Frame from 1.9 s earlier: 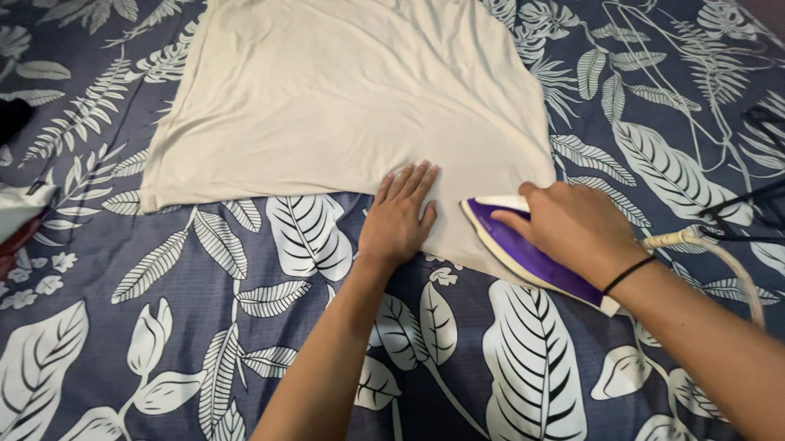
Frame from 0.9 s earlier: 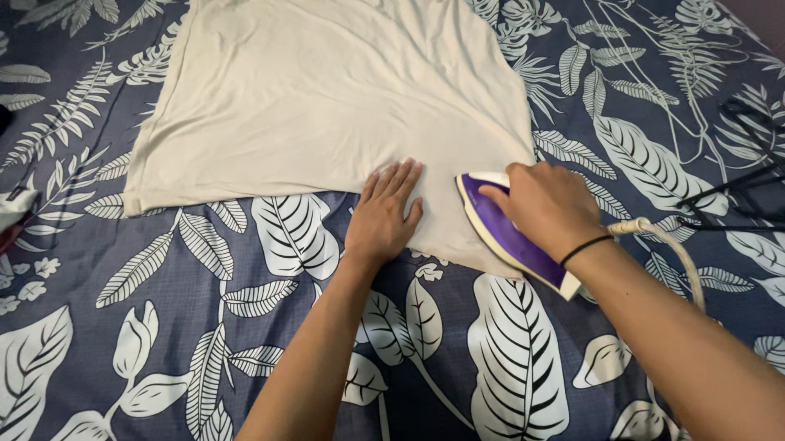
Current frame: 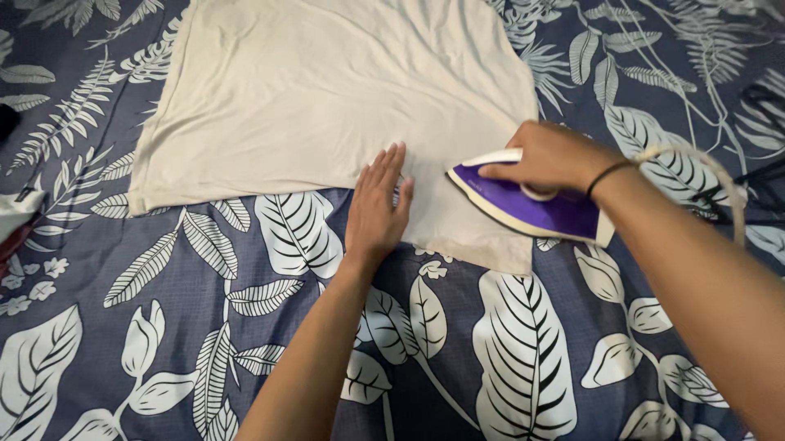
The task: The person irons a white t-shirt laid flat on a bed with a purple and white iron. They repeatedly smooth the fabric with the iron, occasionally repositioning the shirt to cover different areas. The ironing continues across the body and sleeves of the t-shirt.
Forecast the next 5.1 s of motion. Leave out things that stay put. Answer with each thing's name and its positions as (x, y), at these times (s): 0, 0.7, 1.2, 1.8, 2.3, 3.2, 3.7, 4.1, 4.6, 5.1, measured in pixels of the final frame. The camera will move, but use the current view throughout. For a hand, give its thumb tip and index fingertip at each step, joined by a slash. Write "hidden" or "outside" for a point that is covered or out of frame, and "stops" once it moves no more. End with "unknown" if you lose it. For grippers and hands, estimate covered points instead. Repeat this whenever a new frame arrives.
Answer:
purple and white iron: (534, 200) (492, 150) (481, 188) (476, 161) (465, 171) (461, 171) (457, 159) (459, 175) (488, 136) (532, 171)
left hand: (412, 181)/(400, 141) (412, 186)/(404, 148) (411, 191)/(398, 150) (412, 188)/(395, 147) (411, 188)/(390, 147) (397, 172)/(377, 132) (397, 168)/(383, 133) (414, 185)/(384, 133) (413, 183)/(387, 134) (409, 179)/(388, 134)
right hand: (492, 176)/(530, 182) (457, 116)/(498, 114) (442, 168)/(476, 151) (435, 136)/(476, 132) (428, 150)/(463, 133) (423, 153)/(460, 135) (417, 135)/(459, 128) (417, 152)/(456, 140) (457, 105)/(494, 97) (493, 152)/(531, 153)

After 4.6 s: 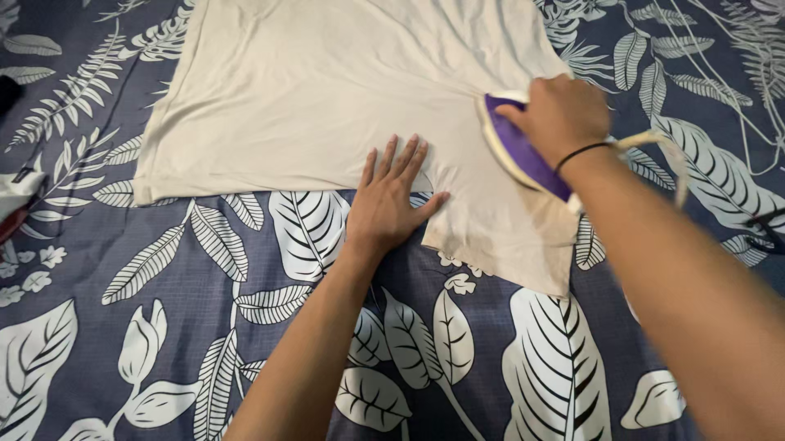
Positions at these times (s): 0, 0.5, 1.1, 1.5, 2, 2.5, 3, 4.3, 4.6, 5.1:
purple and white iron: (530, 149) (581, 192) (574, 160) (521, 199) (498, 156) (491, 189) (482, 161) (442, 182) (428, 153) (424, 193)
left hand: (446, 196)/(422, 141) (443, 192)/(423, 141) (442, 193)/(423, 143) (439, 193)/(421, 144) (440, 194)/(419, 143) (426, 193)/(411, 150) (415, 180)/(406, 148) (348, 179)/(332, 138) stops
right hand: (499, 113)/(541, 107) (538, 169)/(580, 172) (534, 124)/(585, 126) (477, 183)/(512, 166) (456, 124)/(504, 118) (447, 172)/(485, 145) (438, 137)/(487, 130) (403, 176)/(443, 149) (383, 133)/(424, 113) (380, 188)/(413, 160)

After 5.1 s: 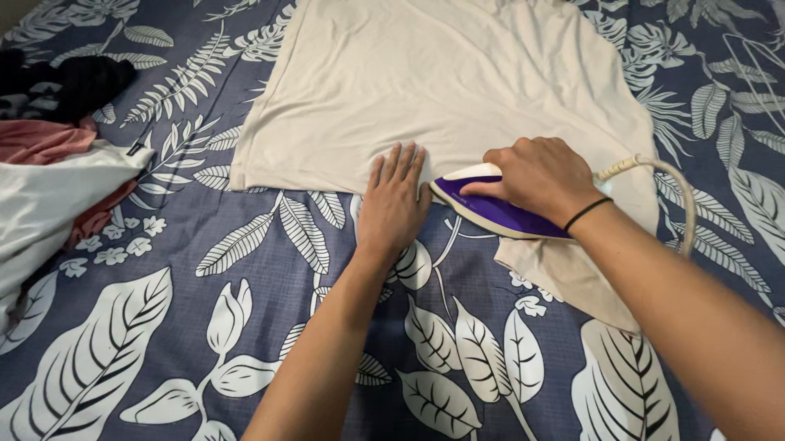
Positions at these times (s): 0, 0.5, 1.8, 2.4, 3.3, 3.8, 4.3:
purple and white iron: (505, 203) (494, 163) (489, 183) (470, 188) (407, 186) (384, 154) (363, 180)
left hand: (428, 184)/(418, 147) (428, 186)/(417, 145) (422, 180)/(409, 142) (388, 180)/(373, 143) (282, 177)/(250, 138) (254, 181)/(228, 136) (247, 180)/(224, 140)
right hand: (464, 194)/(496, 171) (457, 142)/(496, 127) (450, 178)/(478, 158) (429, 170)/(471, 172) (365, 175)/(405, 171) (339, 126)/(385, 117) (323, 176)/(361, 151)

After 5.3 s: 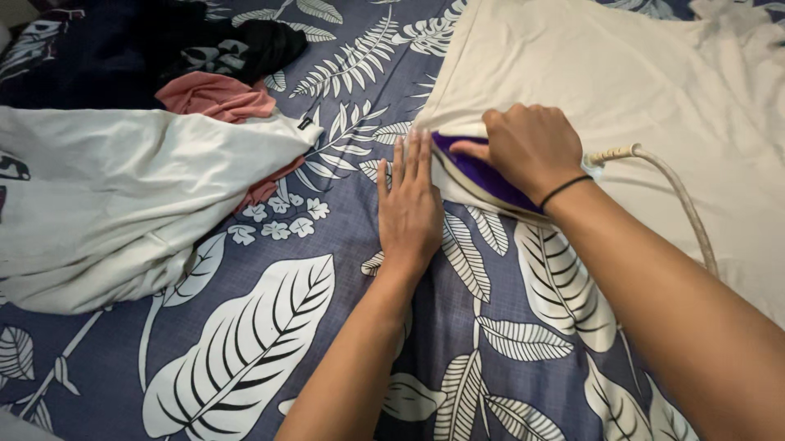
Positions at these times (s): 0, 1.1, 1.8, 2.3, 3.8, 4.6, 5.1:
purple and white iron: (493, 178) (715, 229) outside outside outside outside outside
left hand: (427, 189)/(422, 132) (445, 179)/(427, 138) (445, 175)/(431, 135) (642, 219)/(665, 191) (739, 268)/(746, 237) (740, 267)/(745, 229) (690, 227)/(685, 181)
right hand: (453, 150)/(502, 136) (565, 186)/(607, 177) (687, 205)/(735, 190) outside outside outside (766, 216)/outside

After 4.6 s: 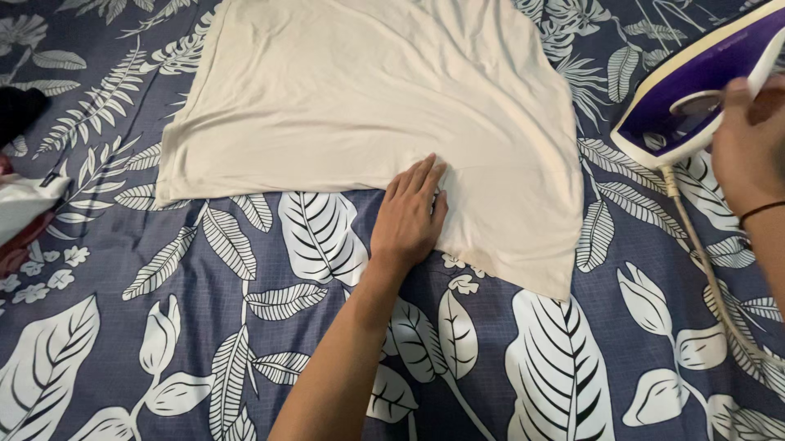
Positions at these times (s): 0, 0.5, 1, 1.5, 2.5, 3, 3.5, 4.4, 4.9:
purple and white iron: (697, 96) (624, 108) (624, 108) (624, 108) (624, 108) (624, 108) (624, 108) (624, 108) (683, 94)
off-white t-shirt: (374, 104) (374, 104) (362, 108) (362, 100) (360, 131) (372, 126) (372, 125) (365, 125) (365, 125)
left hand: (443, 195)/(439, 163) (414, 173)/(399, 136) (177, 184)/(139, 162) (158, 194)/(155, 207) (130, 246)/(122, 225) (351, 251)/(346, 200) (488, 277)/(472, 191) (462, 203)/(455, 162) (462, 203)/(456, 161)
right hand: (742, 91)/(747, 95) (443, 150)/(445, 122) (526, 183)/(568, 144) (545, 234)/(552, 252) (609, 285)/(604, 304) (578, 160)/(579, 156) (571, 125)/(576, 116) (563, 189)/(585, 153) (687, 122)/(709, 117)

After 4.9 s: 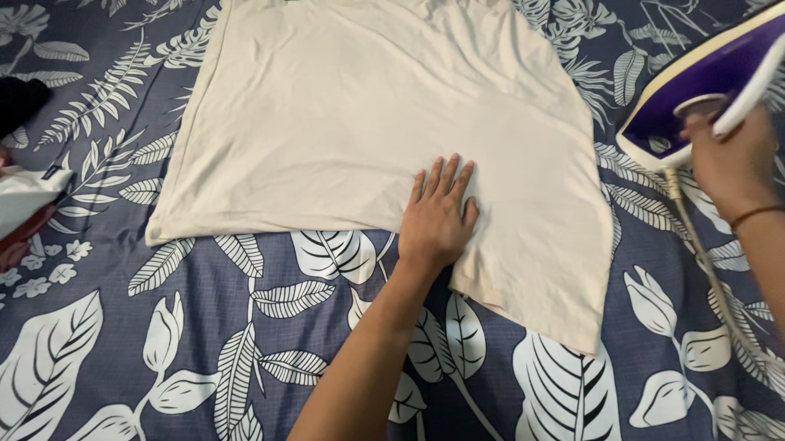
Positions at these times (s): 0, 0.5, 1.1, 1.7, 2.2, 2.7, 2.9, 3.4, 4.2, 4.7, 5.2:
purple and white iron: (699, 98) (591, 206) (595, 156) (662, 229) (554, 160) (557, 240) (522, 190) (515, 205) (468, 176) (421, 242) (459, 188)
left hand: (472, 202)/(467, 161) (474, 199)/(465, 163) (474, 199)/(468, 161) (469, 194)/(463, 158) (464, 197)/(460, 163) (464, 200)/(457, 161) (464, 199)/(454, 160) (455, 196)/(448, 160) (438, 199)/(432, 161) (419, 203)/(424, 155) (428, 204)/(431, 161)
right hand: (693, 126)/(714, 121) (552, 163)/(575, 153) (561, 124)/(593, 118) (533, 183)/(564, 168) (532, 122)/(543, 121) (512, 186)/(527, 168) (506, 149)/(529, 142) (493, 156)/(523, 159) (467, 134)/(500, 128) (462, 195)/(487, 171) (462, 143)/(502, 141)

